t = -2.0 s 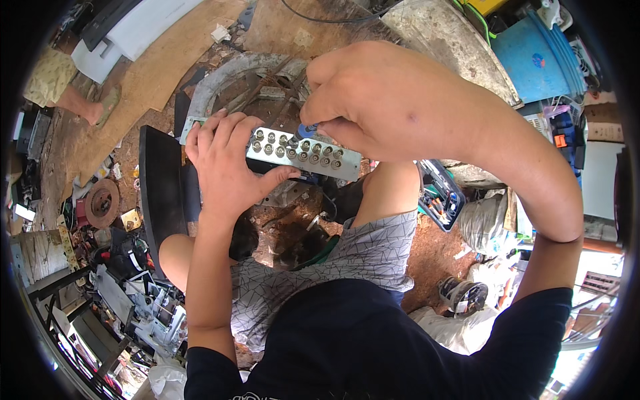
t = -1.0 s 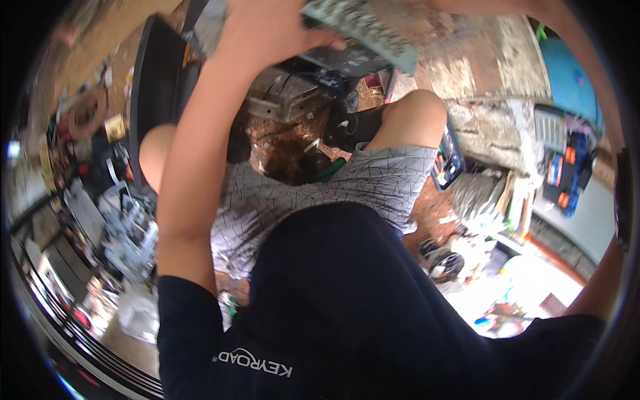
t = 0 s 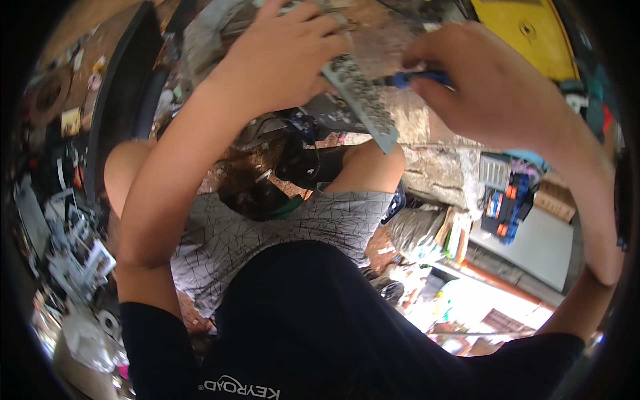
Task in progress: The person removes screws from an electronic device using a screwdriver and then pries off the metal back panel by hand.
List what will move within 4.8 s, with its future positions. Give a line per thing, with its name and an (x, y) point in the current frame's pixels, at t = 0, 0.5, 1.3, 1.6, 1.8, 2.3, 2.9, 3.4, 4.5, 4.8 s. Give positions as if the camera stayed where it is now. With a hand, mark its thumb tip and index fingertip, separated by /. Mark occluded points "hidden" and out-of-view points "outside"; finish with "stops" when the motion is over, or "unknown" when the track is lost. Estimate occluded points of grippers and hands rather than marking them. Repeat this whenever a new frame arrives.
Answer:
metal DVR chassis with perforated back panel: (338, 92) (334, 96) (324, 103) (321, 91) (328, 99) (322, 97) (323, 87) (326, 81) (334, 83) (348, 87)
blue and black screwdriver: (405, 79) hidden hidden hidden hidden hidden (440, 87) hidden (430, 89) (453, 102)
circuit board with rows of metal connectors: (360, 92) (351, 90) (344, 92) (342, 93) (341, 95) (336, 95) (336, 86) (343, 84) (361, 96) (367, 93)
left hand: (327, 75)/(345, 43) (311, 68)/(341, 40) (298, 61)/(328, 41) (297, 64)/(326, 42) (311, 70)/(342, 42) (305, 75)/(327, 42) (313, 74)/(329, 34) (320, 95)/(350, 17) (323, 95)/(363, 36) (332, 106)/(363, 45)
right hand: (432, 79)/(422, 59) (405, 87)/(411, 82) (401, 71)/(394, 61) (398, 66)/(384, 53) (411, 71)/(395, 53) (410, 79)/(402, 50) (430, 94)/(426, 54) (434, 128)/(415, 83) (455, 110)/(455, 93) (469, 123)/(477, 109)

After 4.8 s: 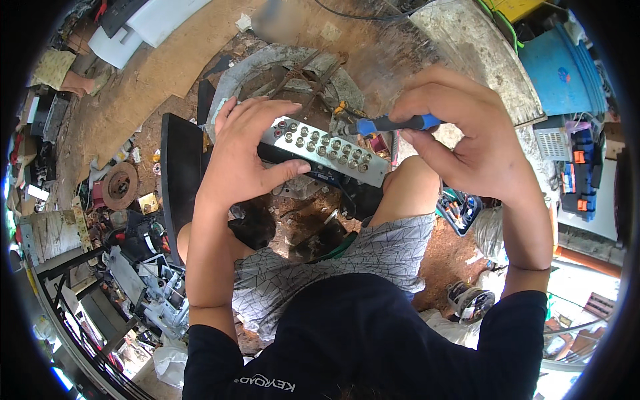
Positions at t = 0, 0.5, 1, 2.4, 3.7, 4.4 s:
metal DVR chassis with perforated back panel: (305, 150) (308, 153) (309, 153) (309, 149) (305, 154) (292, 151)
blue and black screwdriver: (375, 125) (361, 131) (323, 134) (334, 117) (360, 93) (353, 122)
circuit board with rows of metal connectors: (325, 145) (325, 146) (324, 145) (327, 142) (326, 141) (310, 151)
left hand: (302, 169)/(297, 108) (302, 159)/(292, 121) (300, 159)/(292, 119) (305, 155)/(296, 117) (289, 119)/(286, 116) (290, 159)/(312, 160)
right hand: (417, 132)/(405, 117) (393, 133)/(382, 121) (329, 127)/(301, 91) (341, 113)/(321, 94) (401, 91)/(391, 76) (366, 136)/(372, 121)

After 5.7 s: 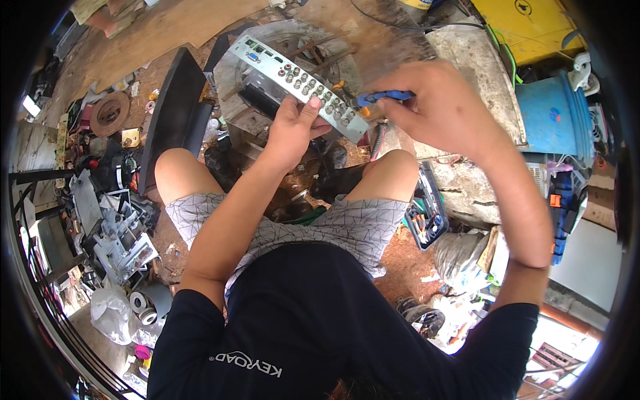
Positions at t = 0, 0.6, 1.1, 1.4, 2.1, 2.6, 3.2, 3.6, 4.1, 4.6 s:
blue and black screwdriver: (372, 98) (354, 100) hidden hidden hidden hidden (369, 67) (368, 76) (364, 80) (360, 84)
left hand: (316, 95)/(314, 98) (321, 105)/(319, 99) (320, 102)/(316, 98) (316, 94)/(316, 89) (311, 91)/(312, 83) (303, 94)/(307, 85) (306, 91)/(308, 87) stops
right hand: (390, 98)/(389, 95) (374, 97)/(397, 101) (387, 99)/(377, 95) (375, 105)/(365, 101) (354, 89)/(345, 85) (331, 66)/(321, 60) (389, 86)/(366, 58) (366, 81)/(350, 50) (378, 85)/(354, 53) (368, 80)/(349, 47)

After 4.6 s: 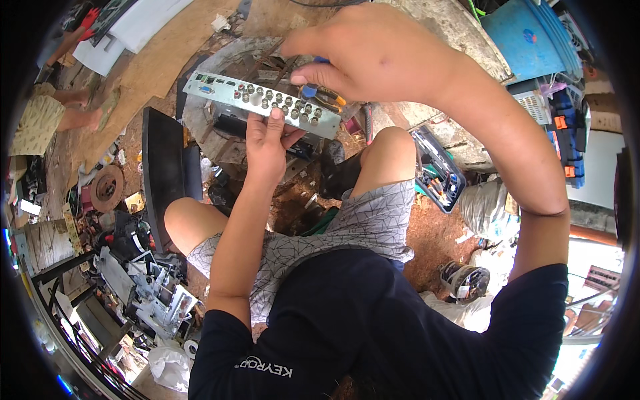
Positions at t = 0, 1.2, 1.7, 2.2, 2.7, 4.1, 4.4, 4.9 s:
blue and black screwdriver: (311, 88) (313, 83) (348, 56) (300, 73) (298, 79) (308, 73) (305, 80) (294, 81)
circuit board with rows of metal connectors: (279, 103) (278, 103) (275, 103) (267, 107) (254, 115) (209, 161) (106, 213) (132, 283)
left hand: (275, 107)/(277, 102) (276, 106)/(277, 101) (272, 108)/(276, 107) (263, 106)/(277, 109) (274, 122)/(273, 131) (207, 162)/(217, 158) (108, 232)/(114, 216) (130, 298)/(132, 289)
right hand: (317, 80)/(285, 55) (311, 85)/(292, 58) (369, 57)/(355, 35) (313, 78)/(313, 75) (315, 86)/(317, 77) (317, 77)/(325, 66) (312, 86)/(318, 76) (301, 89)/(307, 80)

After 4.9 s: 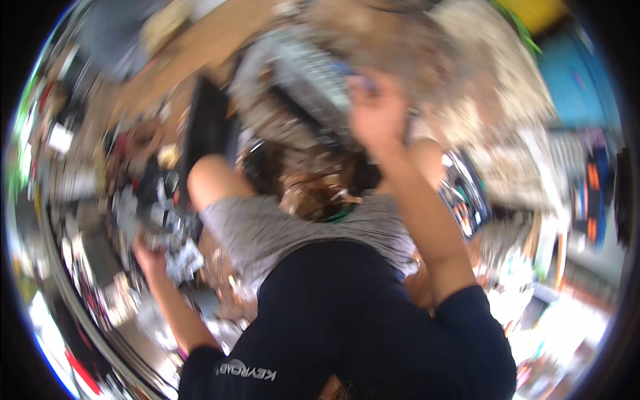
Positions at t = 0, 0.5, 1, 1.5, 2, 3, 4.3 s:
metal DVR chassis with perforated back panel: (305, 85) (333, 91) (336, 88) (316, 93) (318, 85) (308, 60) (299, 58)
blue and black screwdriver: (350, 73) (375, 60) (381, 59) (365, 69) (361, 74) hidden hidden
circuit board with rows of metal connectors: (145, 222) (243, 238) (240, 238) (238, 253) (225, 249) (128, 214) (454, 290)
left hand: (138, 235)/(143, 228) (250, 251)/(241, 252) (243, 249)/(235, 255) (242, 259)/(238, 265) (235, 253)/(222, 256) (131, 176)/(120, 164) (467, 273)/(481, 253)
right hand: (355, 81)/(362, 75) (384, 66)/(389, 59) (388, 64)/(394, 59) (369, 73)/(376, 65) (367, 81)/(373, 75) (318, 69)/(323, 67) (327, 72)/(332, 65)

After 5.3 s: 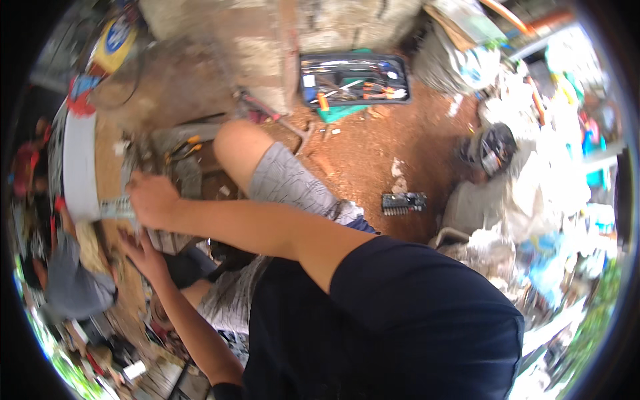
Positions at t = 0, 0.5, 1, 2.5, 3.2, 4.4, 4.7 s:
metal DVR chassis with perforated back panel: (125, 215) (150, 220) (147, 216) (142, 229) (139, 239) (149, 229) (146, 226)
blue and black screwdriver: hidden (139, 194) (141, 181) (134, 205) (128, 223) (143, 191) (144, 179)
left hand: (139, 229)/(121, 225) (148, 229)/(146, 228) (214, 211)/(211, 208) (168, 260)/(173, 234) (164, 267)/(168, 236) (154, 249)/(169, 240) (150, 257)/(158, 239)
right hand: (139, 208)/(137, 197) (138, 195)/(138, 184) (150, 200)/(141, 179) (155, 235)/(138, 202) (150, 253)/(130, 222) (149, 218)/(139, 185) (148, 202)/(142, 172)

